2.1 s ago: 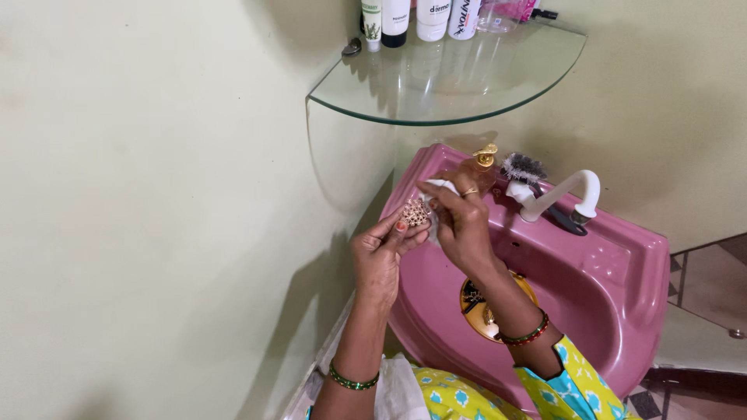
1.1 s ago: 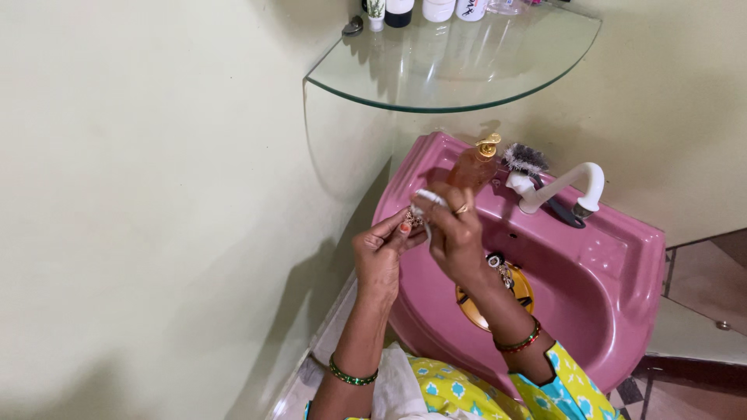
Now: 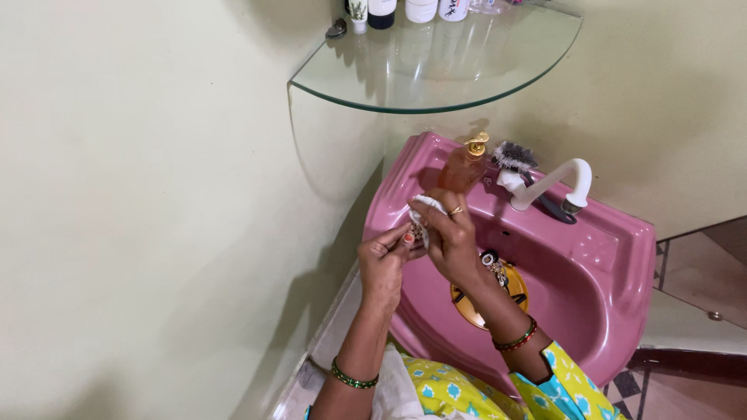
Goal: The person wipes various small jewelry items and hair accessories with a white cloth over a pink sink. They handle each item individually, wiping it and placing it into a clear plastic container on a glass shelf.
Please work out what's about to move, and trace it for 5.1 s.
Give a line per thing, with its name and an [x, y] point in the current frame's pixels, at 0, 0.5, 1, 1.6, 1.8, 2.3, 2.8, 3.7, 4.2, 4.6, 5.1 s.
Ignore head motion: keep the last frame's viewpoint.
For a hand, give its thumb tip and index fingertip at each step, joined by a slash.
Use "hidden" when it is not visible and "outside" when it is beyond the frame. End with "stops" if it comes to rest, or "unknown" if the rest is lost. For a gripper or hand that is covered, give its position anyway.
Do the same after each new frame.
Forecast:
jeweled gold hair clip: [417, 232] [441, 269] [448, 258] [562, 208] [710, 168] hidden hidden hidden hidden hidden hidden
white cloth: [425, 211] [473, 329] [482, 329] stops
left hand: [408, 239]/[413, 223] [427, 268]/[434, 260] [435, 251]/[446, 249] [510, 205]/[534, 192] [566, 156]/[598, 141] unknown
right hand: [432, 221]/[413, 201] [451, 296]/[448, 290] [464, 258]/[459, 250] [565, 205]/[556, 188] [616, 167]/[616, 142] unknown

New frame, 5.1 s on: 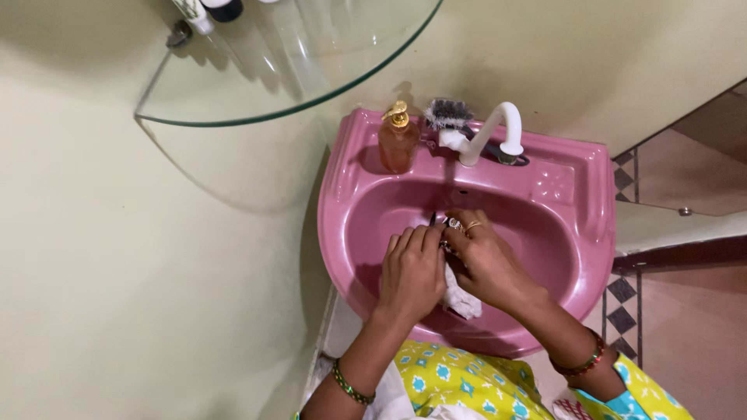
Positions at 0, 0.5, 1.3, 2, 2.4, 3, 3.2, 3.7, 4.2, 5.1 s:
white cloth: [459, 294] [441, 268] [535, 253] [545, 270] [500, 257] [465, 248] [467, 236] [457, 232] [453, 242] [436, 269]
black and pink eyeliner pen: hidden [480, 267] [480, 267] [482, 258] [466, 227] [452, 213] [450, 225] [440, 221] [436, 225] [392, 250]
left hand: [438, 251]/[441, 226] [434, 290]/[431, 268] [471, 283]/[467, 281] [472, 283]/[464, 287] [459, 257]/[459, 256] [450, 255]/[446, 250] [444, 261]/[439, 255] [434, 261]/[435, 257] [425, 249]/[425, 242] [380, 226]/[377, 215]
right hand: [452, 260]/[440, 229] [443, 295]/[439, 277] [533, 242]/[533, 237] [542, 259]/[545, 242] [494, 253]/[497, 236] [456, 241]/[462, 220] [455, 227]/[461, 205] [449, 224]/[449, 208] [440, 242]/[441, 221] [423, 281]/[420, 257]

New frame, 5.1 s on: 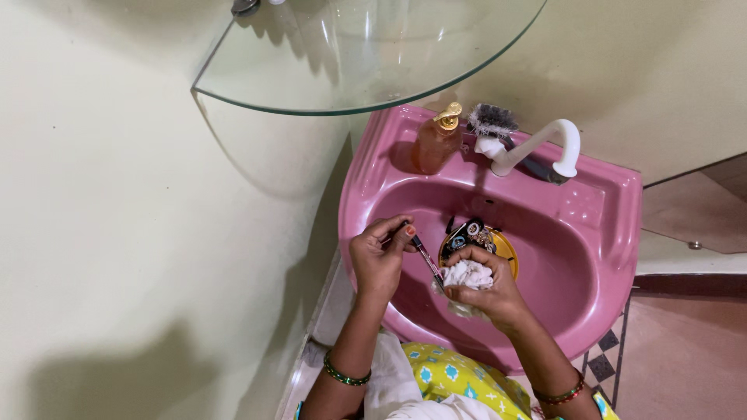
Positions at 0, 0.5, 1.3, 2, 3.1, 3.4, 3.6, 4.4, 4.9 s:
white cloth: [467, 282] [465, 287] [449, 272] [452, 268] [452, 260] [462, 254] [458, 265] [474, 259] [476, 261]
black and pink eyeliner pen: [425, 257] [421, 257] [430, 275] [435, 272] [422, 263] [427, 269] [428, 267] [439, 266] [440, 268]
left hand: [412, 229]/[409, 218] [400, 226]/[400, 215] [427, 239]/[423, 222] [430, 237]/[425, 219] [422, 242]/[431, 218] [423, 247]/[438, 222] [415, 236]/[436, 223] [423, 247]/[444, 233] [421, 244]/[447, 237]
right hand: [450, 293]/[449, 267] [453, 293]/[450, 267] [434, 277]/[436, 253] [439, 271]/[442, 248] [439, 257]/[440, 234] [446, 251]/[449, 234] [439, 262]/[445, 243] [453, 255]/[462, 241] [458, 255]/[465, 241]

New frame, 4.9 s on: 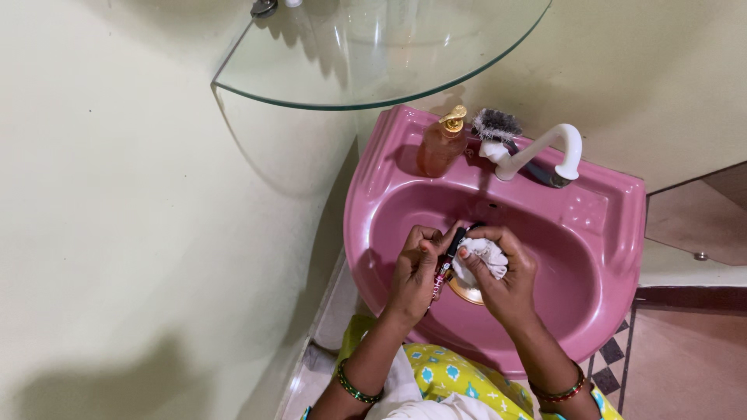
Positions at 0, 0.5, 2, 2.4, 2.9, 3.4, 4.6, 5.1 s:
white cloth: [481, 259] [484, 258] [457, 286] [449, 281] [451, 294] [446, 302] [447, 265] [444, 269]
black and pink eyeliner pen: [445, 266] [441, 274] [432, 267] [424, 265] [423, 265] [417, 263] [424, 273] [419, 274]
left hand: [427, 241]/[452, 235] [440, 242]/[460, 242] [428, 238]/[445, 225] [423, 237]/[435, 219] [429, 240]/[431, 225] [425, 244]/[412, 227] [386, 243]/[421, 218] [382, 243]/[420, 220]
right hand: [463, 253]/[470, 239] [466, 252]/[473, 239] [438, 283]/[444, 269] [432, 280]/[436, 266] [430, 295]/[435, 281] [426, 305]/[430, 290] [428, 262]/[437, 250] [426, 267]/[433, 254]

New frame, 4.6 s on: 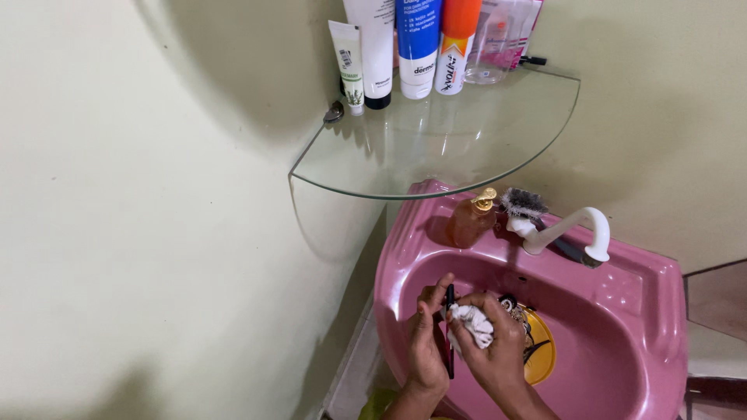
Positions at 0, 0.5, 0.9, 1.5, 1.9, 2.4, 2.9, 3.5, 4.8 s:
white cloth: [472, 324] [469, 329] [445, 360] [462, 351] [480, 357] stops
black and pink eyeliner pen: [451, 333] [446, 333] [421, 315] [427, 304] [455, 304] [530, 257] hidden hidden hidden
left hand: [415, 301]/[446, 277] [411, 301]/[445, 279] [420, 294]/[411, 267] [415, 292]/[401, 271] [422, 299]/[416, 281] [484, 304]/[471, 250] unknown
right hand: [453, 321]/[461, 309] [451, 326]/[458, 313] [436, 359]/[439, 345] [461, 347]/[452, 319] [503, 328]/[499, 313] [635, 272]/[605, 253] unknown

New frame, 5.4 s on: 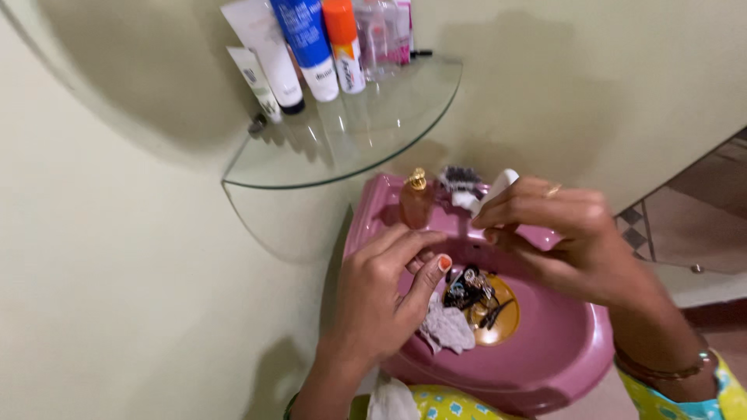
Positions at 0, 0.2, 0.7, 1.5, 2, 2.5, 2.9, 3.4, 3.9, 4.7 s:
white cloth: [445, 325] [447, 323] [427, 310] [551, 316] [546, 302] [545, 298] [533, 299] hidden hidden [469, 241]
long black hair clip: [495, 313] [495, 313] [495, 313] [490, 305] [490, 310] [485, 306] [483, 312] [481, 321] [482, 317] [428, 284]
left hand: [435, 266]/[431, 243] [432, 305]/[427, 292] [417, 326]/[407, 303] [491, 357]/[484, 320] [485, 351]/[477, 315] [482, 346]/[473, 312] [476, 340]/[470, 307] [468, 334]/[465, 304] [475, 329]/[471, 306] [433, 295]/[431, 287]
right hand: [493, 241]/[481, 228] [458, 318]/[438, 287] [430, 313]/[425, 295] [508, 302]/[504, 297] [505, 306]/[511, 298] [509, 301]/[504, 299] [499, 307]/[503, 302] [494, 306]/[496, 303] [488, 318]/[495, 305] [472, 261]/[455, 242]

